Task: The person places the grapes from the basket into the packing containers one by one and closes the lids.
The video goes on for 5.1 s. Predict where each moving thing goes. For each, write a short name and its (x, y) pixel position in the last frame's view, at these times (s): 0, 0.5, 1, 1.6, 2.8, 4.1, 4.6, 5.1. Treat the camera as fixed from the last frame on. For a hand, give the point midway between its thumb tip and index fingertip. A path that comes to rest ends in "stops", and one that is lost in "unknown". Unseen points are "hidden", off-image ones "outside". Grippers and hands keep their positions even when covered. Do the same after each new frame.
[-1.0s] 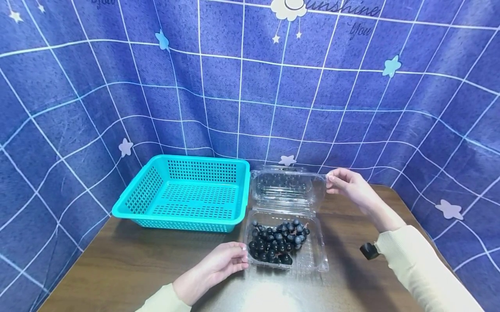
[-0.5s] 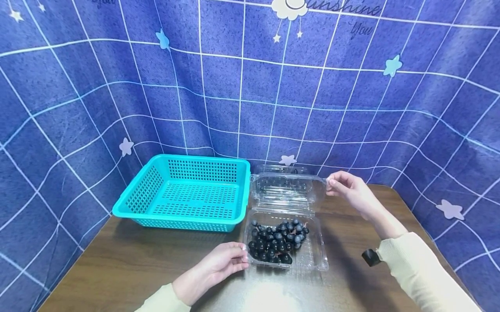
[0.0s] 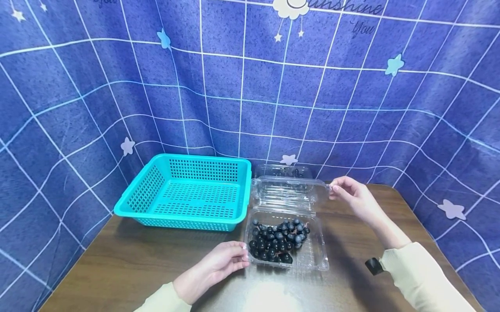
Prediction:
right hand: (327, 188) (328, 193) (329, 200) (329, 211) (330, 234) (325, 256) (324, 262) (323, 266)

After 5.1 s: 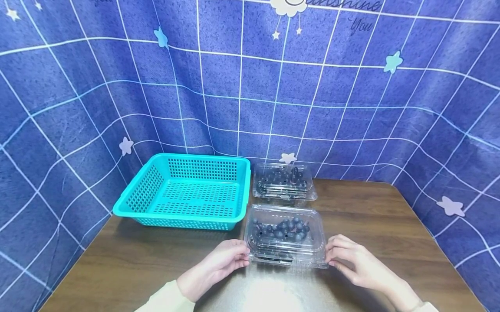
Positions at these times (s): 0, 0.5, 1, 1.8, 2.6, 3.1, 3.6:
right hand: (322, 264) (325, 265) (326, 250) (327, 243) (318, 254) stops

